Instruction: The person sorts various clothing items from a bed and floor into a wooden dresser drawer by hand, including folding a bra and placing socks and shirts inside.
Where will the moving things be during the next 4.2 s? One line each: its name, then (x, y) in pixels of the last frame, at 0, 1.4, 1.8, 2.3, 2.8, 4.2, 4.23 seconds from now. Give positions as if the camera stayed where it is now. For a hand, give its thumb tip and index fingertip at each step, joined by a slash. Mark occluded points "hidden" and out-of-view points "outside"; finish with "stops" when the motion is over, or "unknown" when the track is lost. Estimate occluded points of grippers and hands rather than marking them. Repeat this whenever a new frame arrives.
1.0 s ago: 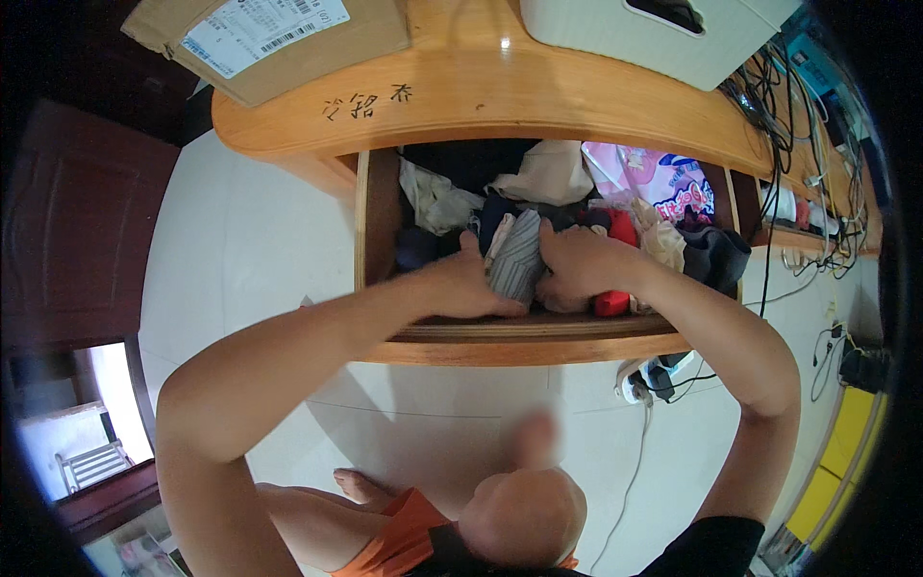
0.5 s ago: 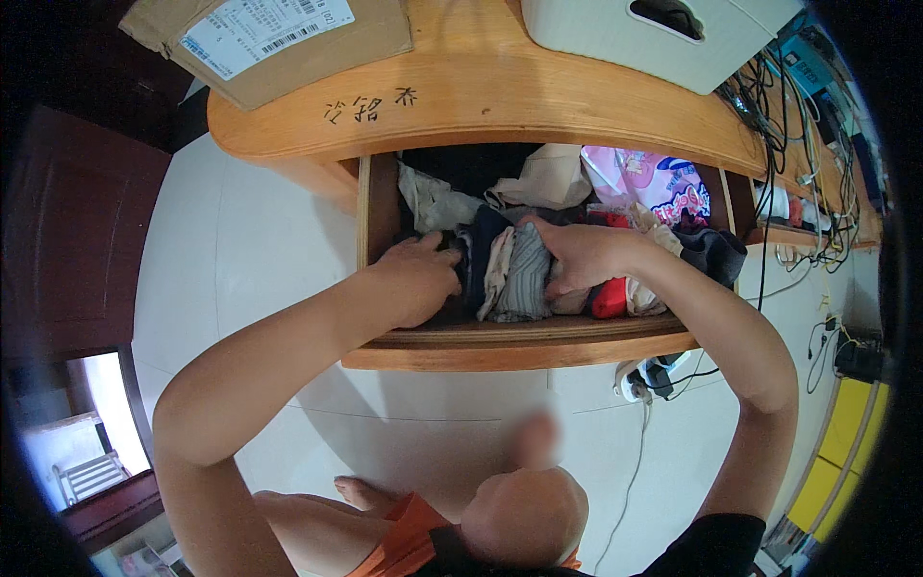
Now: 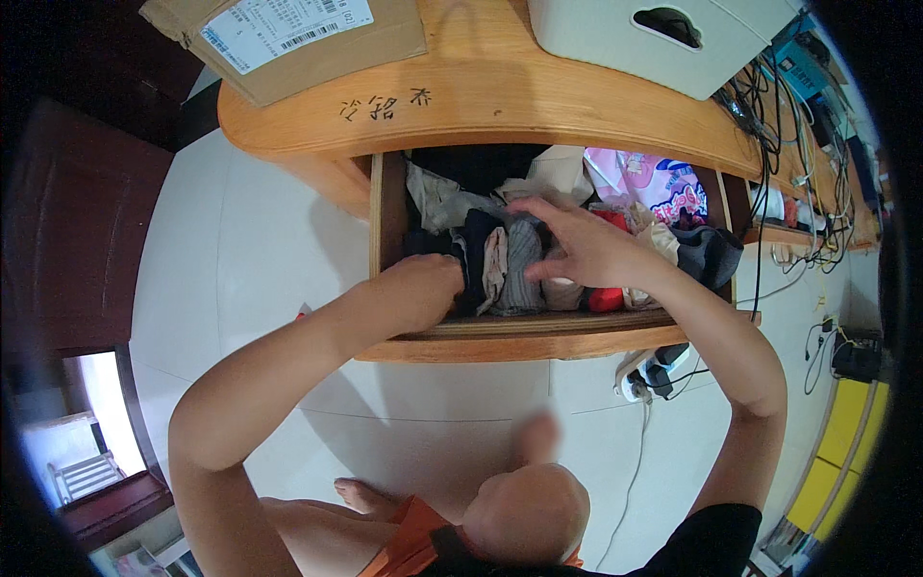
wooden drawer: (548, 340) (548, 340) (548, 340) (548, 340) (567, 317) (507, 172) (507, 172)
red folded garment: hidden (327, 239) (542, 253) (561, 199) (566, 187) hidden hidden
left hand: (450, 300)/(448, 294) (320, 293)/(314, 232) (499, 313)/(510, 262) (462, 434)/(470, 424) (439, 429)/(445, 417) (306, 569)/(305, 558) (303, 571)/(303, 561)
right hand: (532, 269)/(515, 210) (546, 333)/(534, 164) (557, 312)/(537, 195) (589, 215)/(574, 186) (596, 352)/(584, 333) (481, 525)/(479, 513) (482, 525)/(485, 516)

